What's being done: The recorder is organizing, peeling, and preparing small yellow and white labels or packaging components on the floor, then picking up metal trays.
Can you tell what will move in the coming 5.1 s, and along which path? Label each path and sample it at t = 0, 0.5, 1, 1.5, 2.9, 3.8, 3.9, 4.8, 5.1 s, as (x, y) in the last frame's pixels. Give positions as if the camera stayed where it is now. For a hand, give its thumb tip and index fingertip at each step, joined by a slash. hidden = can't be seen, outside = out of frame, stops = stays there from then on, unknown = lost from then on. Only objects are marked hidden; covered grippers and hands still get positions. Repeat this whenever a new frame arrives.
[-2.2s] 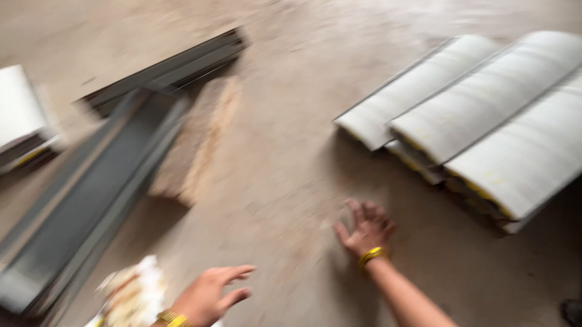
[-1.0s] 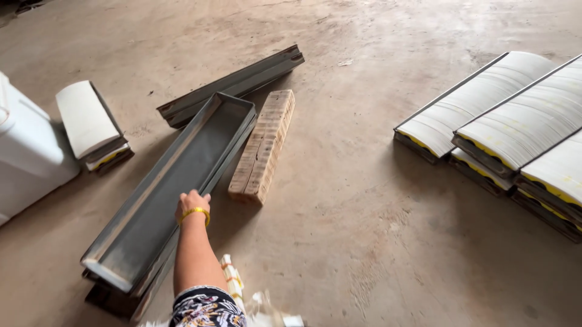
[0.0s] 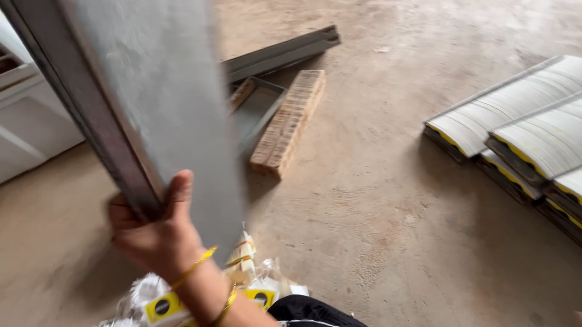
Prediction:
long grey metal tray: (155, 100) outside (38, 147) outside (445, 271) (437, 277) (438, 276) (415, 261) (417, 262)
wooden block: (289, 123) (289, 123) (284, 123) (300, 118) (453, 283) (438, 211) (436, 210) (529, 324) (527, 312)
left hand: (176, 178)/(150, 190) (87, 275)/(50, 292) (125, 224)/(65, 241) (85, 220)/(42, 226) (410, 295)/(413, 278) (400, 307)/(405, 311) (404, 313)/(404, 312) (412, 202)/(391, 213) (454, 187)/(427, 201)
right hand: (448, 284)/(450, 246) (292, 229)/(293, 205) (231, 178)/(235, 160) (279, 172)/(283, 156) outside/(538, 299) outside outside outside outside

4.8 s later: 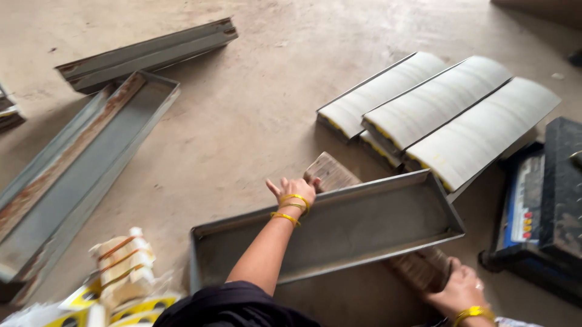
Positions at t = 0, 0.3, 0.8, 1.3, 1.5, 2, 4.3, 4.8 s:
long grey metal tray: (326, 229) (327, 229) (331, 231) (330, 210) stops
wooden block: (414, 262) (410, 254) (416, 256) (322, 159) stops
left hand: (316, 176)/(302, 189) (350, 158)/(333, 174) (321, 203)/(332, 188) (245, 266)/(264, 253) outside outside outside/(138, 303) outside/(139, 310)
right hand: (424, 292)/(452, 257) (425, 288)/(460, 258) (425, 282)/(463, 254) outside outside outside unknown

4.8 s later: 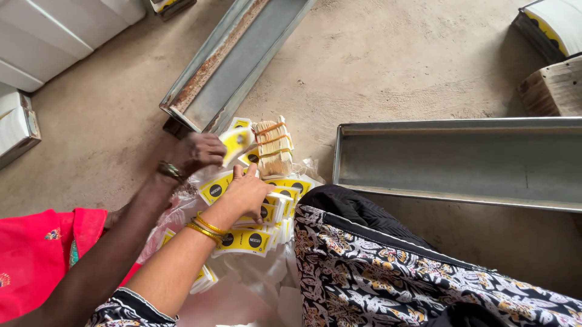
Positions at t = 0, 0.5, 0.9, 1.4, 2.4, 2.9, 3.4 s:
stack of yellow and white labels: (259, 209) (259, 209) (259, 209) (259, 209) (263, 217) (269, 205) (304, 157)
left hand: (257, 225)/(270, 192) (240, 238)/(230, 217) (225, 223)/(195, 212) (241, 120)/(242, 127) (228, 153)/(235, 150) (231, 161)/(239, 156) (229, 158)/(241, 135)

